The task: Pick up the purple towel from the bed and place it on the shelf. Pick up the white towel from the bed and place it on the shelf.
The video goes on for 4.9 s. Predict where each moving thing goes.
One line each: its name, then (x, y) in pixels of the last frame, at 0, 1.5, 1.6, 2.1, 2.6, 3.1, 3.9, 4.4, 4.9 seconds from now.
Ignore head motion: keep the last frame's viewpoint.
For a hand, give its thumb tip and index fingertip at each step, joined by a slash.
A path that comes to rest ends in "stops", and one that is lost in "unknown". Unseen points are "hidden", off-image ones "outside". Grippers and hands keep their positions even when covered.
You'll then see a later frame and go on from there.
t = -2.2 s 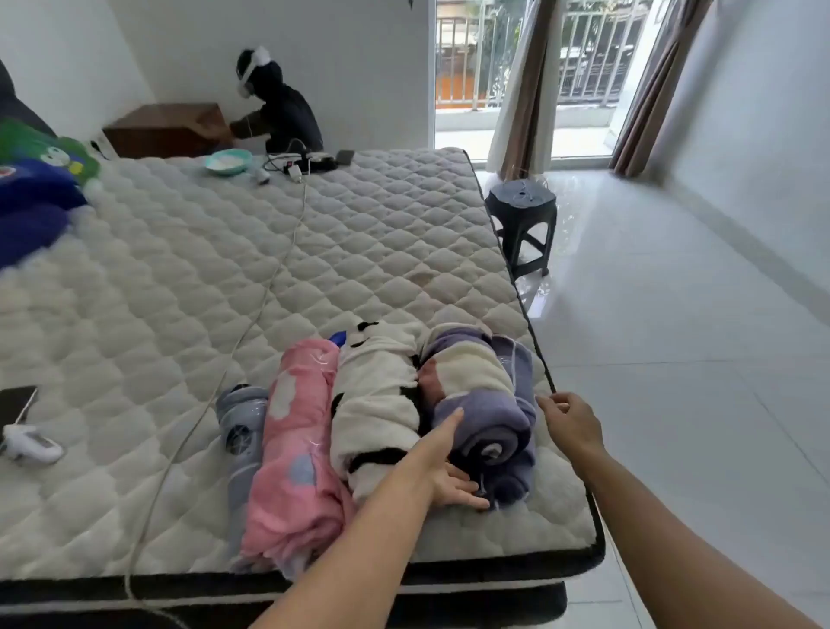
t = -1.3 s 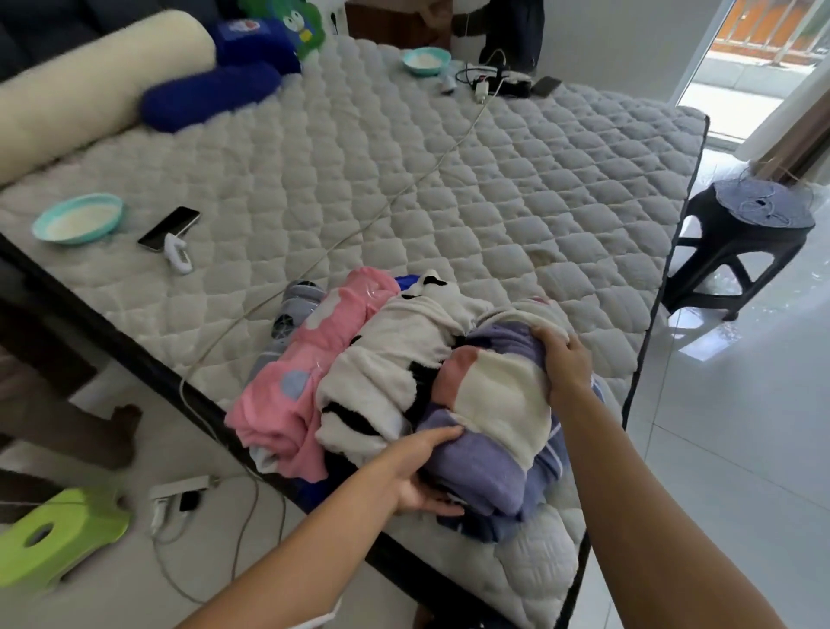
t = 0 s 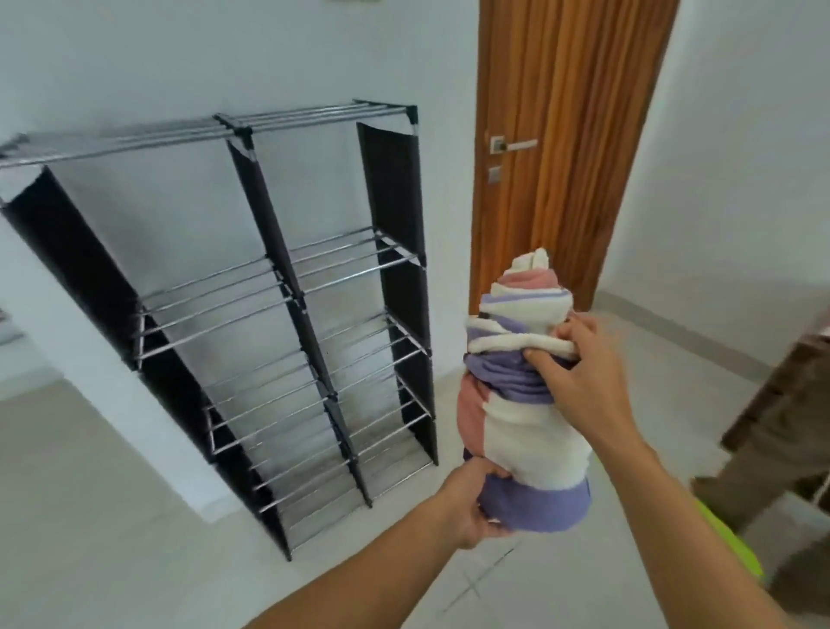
purple, cream and coral rolled towel: (525, 396) (364, 235) (366, 233) (352, 214) (362, 217) stops
left hand: (509, 476)/(515, 469) (364, 242)/(374, 269) (367, 240)/(375, 261) (373, 238)/(380, 247) (494, 331)/(490, 338) outside unknown
right hand: (528, 352)/(549, 349) (349, 215)/(382, 211) (355, 214)/(381, 209) (367, 208)/(374, 201) (553, 384)/(558, 381) outside unknown

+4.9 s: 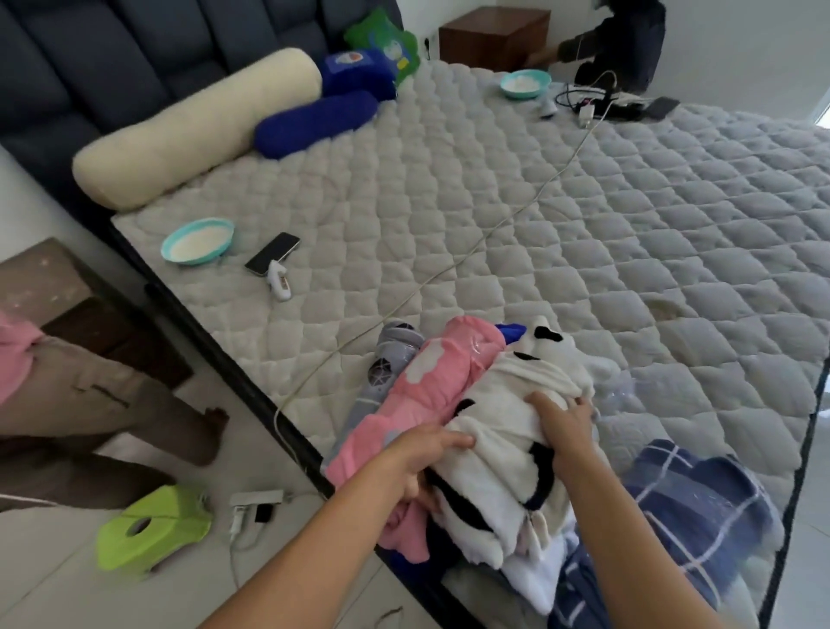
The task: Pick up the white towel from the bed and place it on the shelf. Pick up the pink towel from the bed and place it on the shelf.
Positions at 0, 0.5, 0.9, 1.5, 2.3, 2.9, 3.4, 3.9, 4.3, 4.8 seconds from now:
white rolled towel with black patches: (514, 438) (390, 444) outside hidden hidden hidden hidden hidden hidden hidden
left hand: (478, 439)/(462, 438) (302, 496)/(308, 485) outside unknown
right hand: (529, 395)/(573, 391) (388, 389)/(449, 357) outside unknown

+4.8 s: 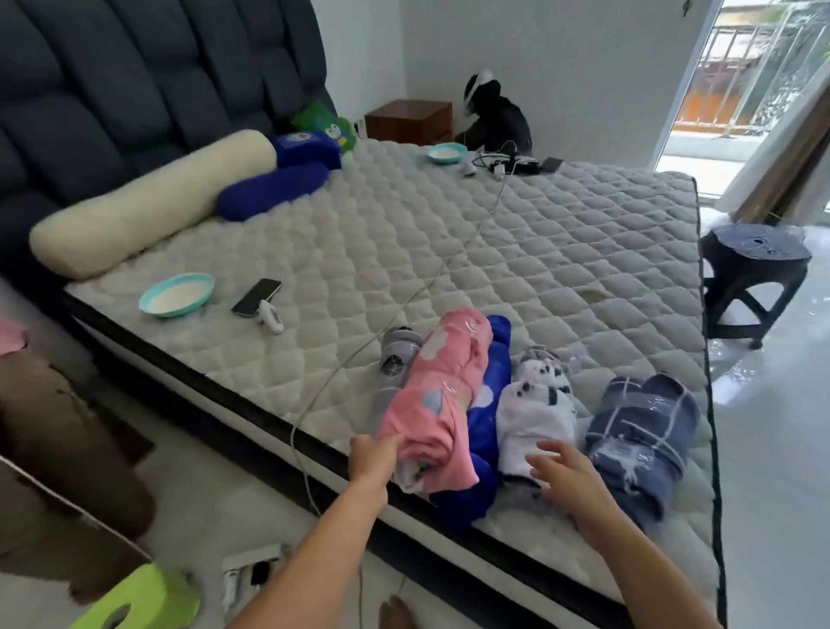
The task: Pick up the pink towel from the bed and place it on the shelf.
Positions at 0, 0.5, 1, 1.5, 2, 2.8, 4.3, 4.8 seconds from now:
pink rolled towel: (441, 396) (448, 403) (456, 399) (448, 417) (159, 628) hidden hidden hidden
left hand: (410, 436)/(392, 445) (421, 395)/(411, 417) (436, 396)/(420, 412) (448, 436)/(428, 432) outside unknown
right hand: (527, 456)/(529, 446) (420, 365)/(468, 364) (431, 371)/(471, 371) (431, 388)/(452, 381) outside/(150, 535) unknown

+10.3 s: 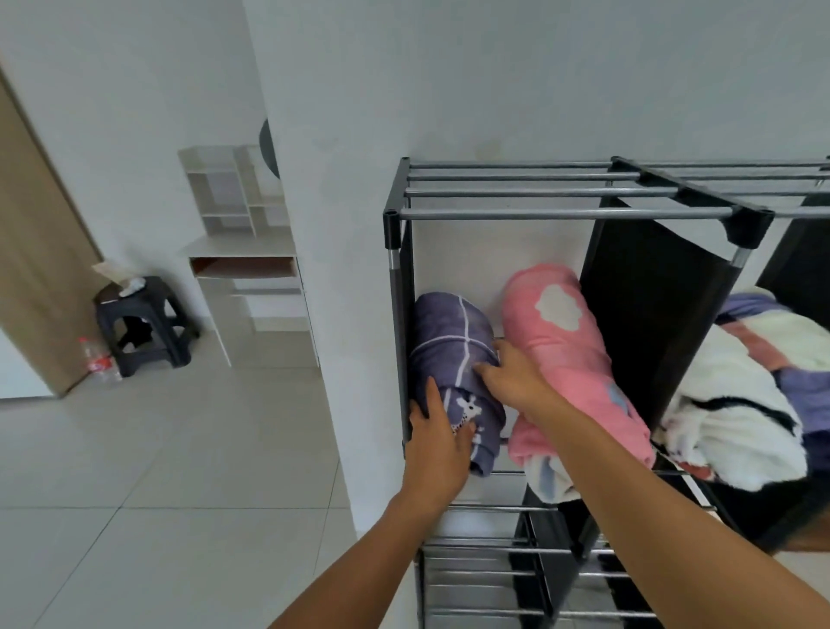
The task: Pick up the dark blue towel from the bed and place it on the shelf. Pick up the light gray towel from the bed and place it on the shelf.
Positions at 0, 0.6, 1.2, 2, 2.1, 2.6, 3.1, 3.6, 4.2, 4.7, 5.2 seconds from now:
left hand: (476, 416)/(430, 373) (484, 440)/(464, 372) outside/(676, 606) unknown
right hand: (479, 365)/(478, 357) (503, 396)/(512, 367) outside unknown

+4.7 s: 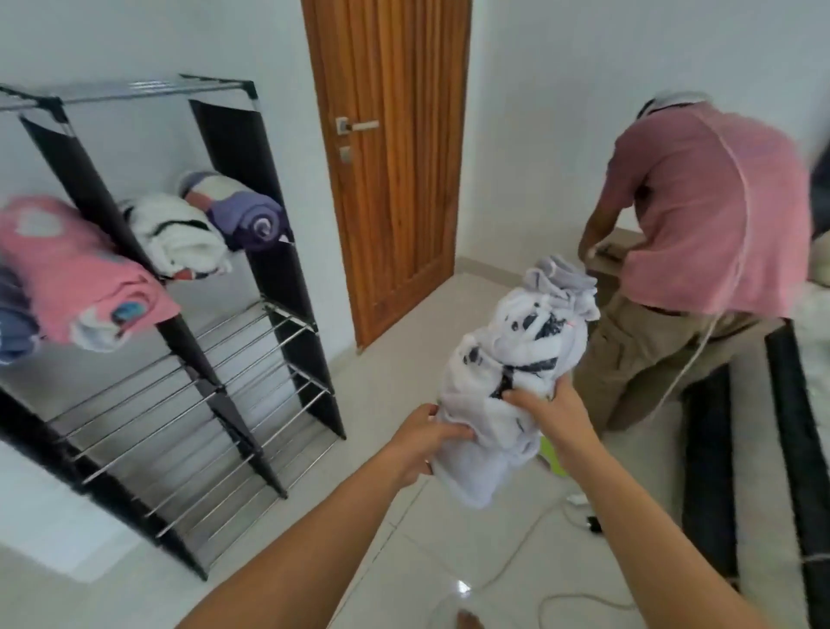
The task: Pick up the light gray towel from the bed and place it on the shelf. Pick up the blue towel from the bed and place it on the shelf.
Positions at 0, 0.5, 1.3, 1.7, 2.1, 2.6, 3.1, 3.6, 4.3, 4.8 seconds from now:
light gray patterned rolled towel: (508, 379) (343, 328) (264, 312) (260, 308) (254, 294) (265, 294) hidden hidden hidden hidden
left hand: (478, 428)/(454, 410) (350, 358)/(337, 365) (278, 327)/(277, 334) (285, 328)/(278, 332) (276, 320)/(273, 323) (321, 340)/(310, 336) (530, 357)/(533, 358) outside outside outside
right hand: (504, 395)/(522, 376) (338, 334)/(349, 322) (256, 308)/(269, 296) (259, 311)/(271, 298) (272, 315)/(272, 303) (352, 328)/(358, 323) (591, 386)/(586, 383) outside outside outside

